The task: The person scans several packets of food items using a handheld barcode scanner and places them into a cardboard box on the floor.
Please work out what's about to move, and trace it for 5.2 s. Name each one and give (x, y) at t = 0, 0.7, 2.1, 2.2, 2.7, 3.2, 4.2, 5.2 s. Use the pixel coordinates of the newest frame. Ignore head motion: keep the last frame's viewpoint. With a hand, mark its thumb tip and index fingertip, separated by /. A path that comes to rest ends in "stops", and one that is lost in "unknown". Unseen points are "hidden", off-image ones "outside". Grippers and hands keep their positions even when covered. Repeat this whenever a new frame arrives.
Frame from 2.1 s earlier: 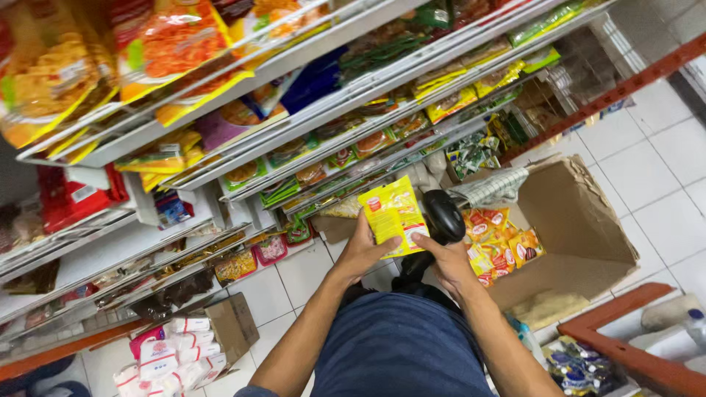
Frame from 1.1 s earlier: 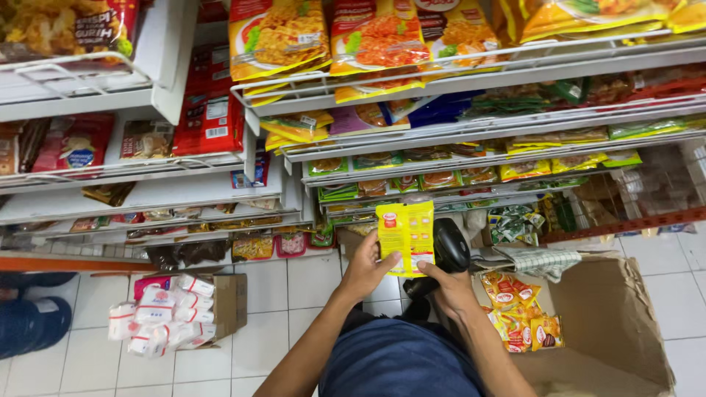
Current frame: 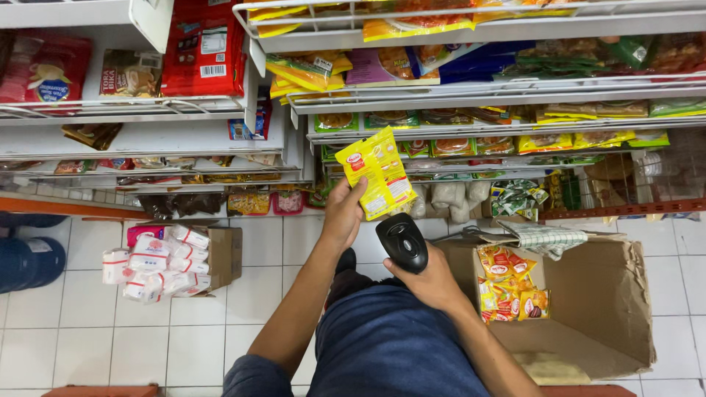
black handheld barcode scanner: (403, 243) (447, 219) (538, 150) (529, 142) (481, 41) (432, 1) (587, 181) (528, 300)
yellow Sasa seasoning packet: (376, 173) (414, 180) (446, 90) (432, 81) outside outside outside hidden
left hand: (363, 180)/(371, 172) (407, 197)/(413, 189) (414, 141)/(402, 117) (399, 135)/(386, 107) (306, 61)/(286, 21) outside (507, 170)/(514, 161) (511, 287)/(542, 258)
right hand: (386, 263)/(396, 249) (411, 235)/(427, 214) (477, 153)/(497, 134) (466, 144)/(490, 124) (400, 61)/(424, 23) (365, 38)/outside (537, 171)/(556, 147) (518, 290)/(517, 290)

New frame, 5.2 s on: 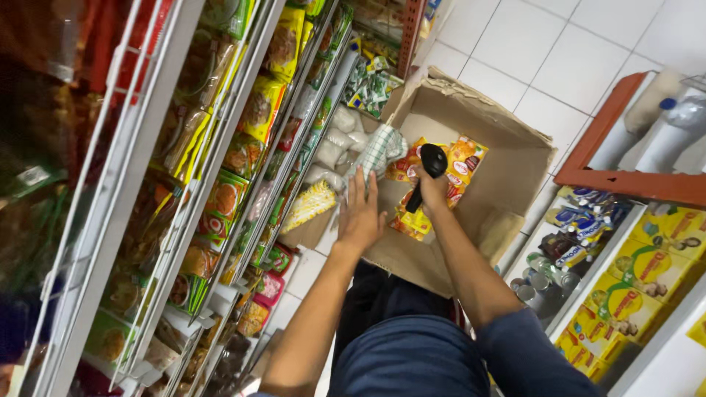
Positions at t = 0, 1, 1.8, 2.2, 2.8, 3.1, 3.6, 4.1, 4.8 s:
black handheld barcode scanner: (431, 163) (399, 177) (419, 200) (393, 210) (438, 166) (412, 161) (408, 171) (461, 175) (394, 150)
yellow Sasa seasoning packet: hidden hidden (364, 225) (351, 222) (346, 226) stops
yellow Sasa seasoning packet: hidden hidden hidden hidden hidden hidden hidden (424, 169) (350, 212)
left hand: (388, 213)/(372, 170) (385, 212)/(367, 167) (371, 246)/(366, 231) (347, 236)/(340, 227) (392, 196)/(387, 165) (395, 183)/(384, 143) (402, 183)/(386, 139) (410, 195)/(387, 170) (332, 218)/(346, 210)
right hand: (417, 168)/(417, 168) (401, 193)/(398, 171) (414, 215)/(397, 208) (383, 226)/(374, 221) (426, 175)/(429, 177) (424, 170)/(417, 157) (419, 177)/(416, 168) (457, 200)/(451, 181) (383, 170)/(385, 164)

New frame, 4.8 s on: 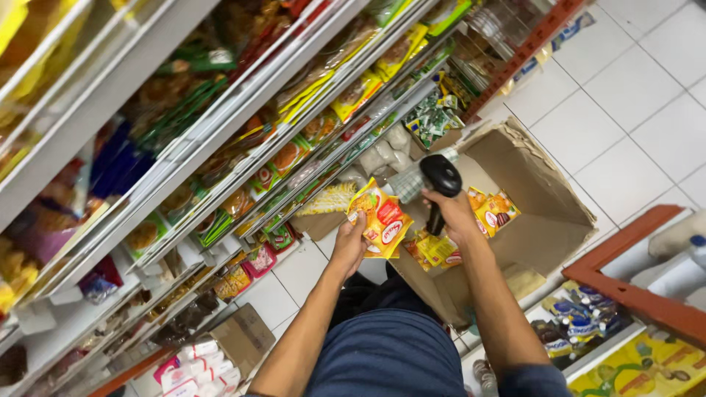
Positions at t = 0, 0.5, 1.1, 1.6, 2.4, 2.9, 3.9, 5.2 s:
black handheld barcode scanner: (440, 179) (469, 218) (268, 314) (256, 285) (244, 326) (210, 369) (347, 329) (321, 314)
yellow Sasa seasoning packet: (378, 216) (353, 228) (253, 262) (199, 301) (216, 352) (231, 350) (310, 341) (281, 327)
green and white checked cloth: (413, 180) (436, 183) (263, 244) (242, 248) (231, 337) (213, 332) (322, 363) (350, 338)
left hand: (361, 213)/(375, 213) (320, 219)/(343, 213) (248, 290)/(282, 271) (184, 324)/(212, 283) (204, 315)/(214, 319) (220, 309)/(232, 306) (316, 303)/(333, 313) (262, 313)/(279, 301)
right hand: (423, 193)/(427, 188) (441, 237)/(452, 204) (269, 321)/(248, 302) (256, 310)/(251, 286) (239, 358)/(241, 323) outside/(208, 367) (335, 348)/(343, 329) (298, 332)/(307, 311)

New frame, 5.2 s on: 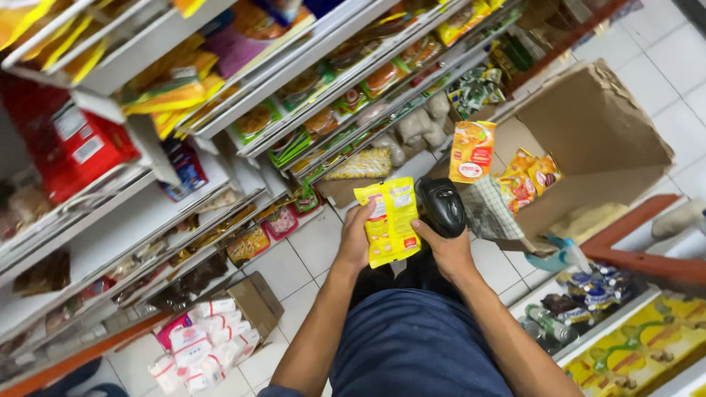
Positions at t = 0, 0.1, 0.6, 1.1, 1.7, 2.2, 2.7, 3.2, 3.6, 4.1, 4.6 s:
black handheld barcode scanner: (441, 207) (435, 209) (422, 187) (422, 185) (387, 225) (411, 181) (431, 161) (448, 138) (448, 135) (413, 68) outside
yellow Sasa seasoning packet: (389, 222) (382, 222) (367, 227) (365, 233) (339, 218) (373, 233) (366, 195) (374, 191) (369, 138) (286, 57) outside
left hand: (373, 204)/(387, 198) (370, 207)/(376, 198) (368, 213)/(365, 207) (365, 216)/(365, 219) (343, 206)/(343, 208) (389, 267)/(393, 257) (350, 200)/(350, 194) (364, 192)/(360, 175) (364, 165)/(344, 126) (278, 141)/(215, 110) (92, 35)/(49, 14)
right hand: (413, 224)/(421, 207) (408, 227)/(416, 210) (394, 213)/(400, 191) (395, 212)/(399, 194) (373, 250)/(380, 229) (396, 204)/(395, 198) (396, 191)/(403, 171) (406, 168)/(413, 151) (406, 159)/(414, 137) (352, 112)/(357, 82) outside

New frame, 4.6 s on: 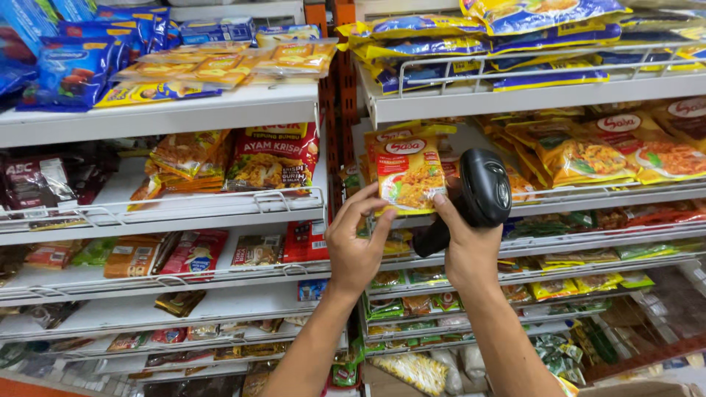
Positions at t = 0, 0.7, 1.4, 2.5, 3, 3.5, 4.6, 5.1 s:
black handheld barcode scanner: (481, 190) (457, 180) (449, 179) outside outside (586, 394) (569, 371) (525, 372)
yellow Sasa seasoning packet: (567, 387) (567, 387) (567, 387) (567, 387) (537, 381) (588, 371) (533, 347) (501, 334)
yellow Sasa seasoning packet: (409, 174) (404, 147) (411, 143) stops
left hand: (392, 212)/(382, 201) (386, 169)/(380, 162) (383, 171)/(378, 166) (502, 383)/(501, 372) (509, 386)/(500, 378) (539, 372)/(551, 367) (509, 384)/(497, 352) (465, 345)/(462, 344)
right hand: (437, 201)/(454, 180) (423, 197)/(431, 179) (417, 197)/(423, 182) outside/(536, 395) outside (580, 396)/(564, 391) (533, 375)/(543, 362) (507, 385)/(510, 378)

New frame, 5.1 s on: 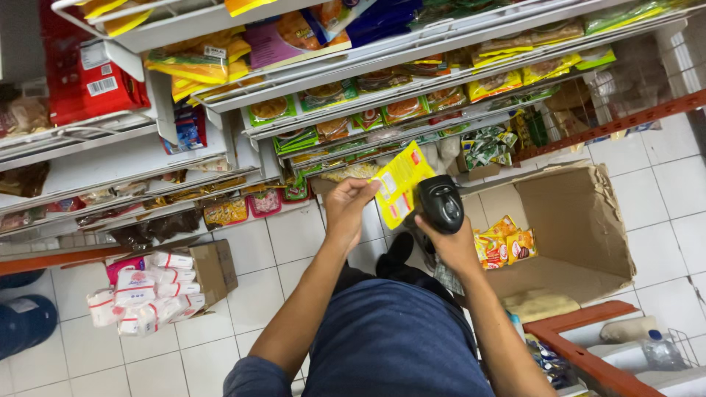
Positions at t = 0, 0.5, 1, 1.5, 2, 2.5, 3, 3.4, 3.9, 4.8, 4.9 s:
black handheld barcode scanner: (439, 205) (408, 203) (402, 211) (382, 229) (426, 172) (424, 142) (379, 27) outside outside outside outside
yellow Sasa seasoning packet: (402, 183) (375, 223) (357, 219) (351, 214) (364, 192) (315, 162) outside outside hidden outside outside
left hand: (376, 187)/(374, 185) (376, 199)/(374, 201) (358, 194)/(359, 199) (351, 195)/(353, 201) (394, 237)/(388, 230) (315, 197)/(314, 177) (159, 67)/outside outside outside outside outside
right hand: (417, 221)/(423, 212) (388, 219)/(399, 198) (404, 231)/(404, 209) (396, 247)/(390, 227) (393, 191)/(396, 169) (382, 167)/(388, 119) (303, 66)/(324, 15) outside outside outside outside

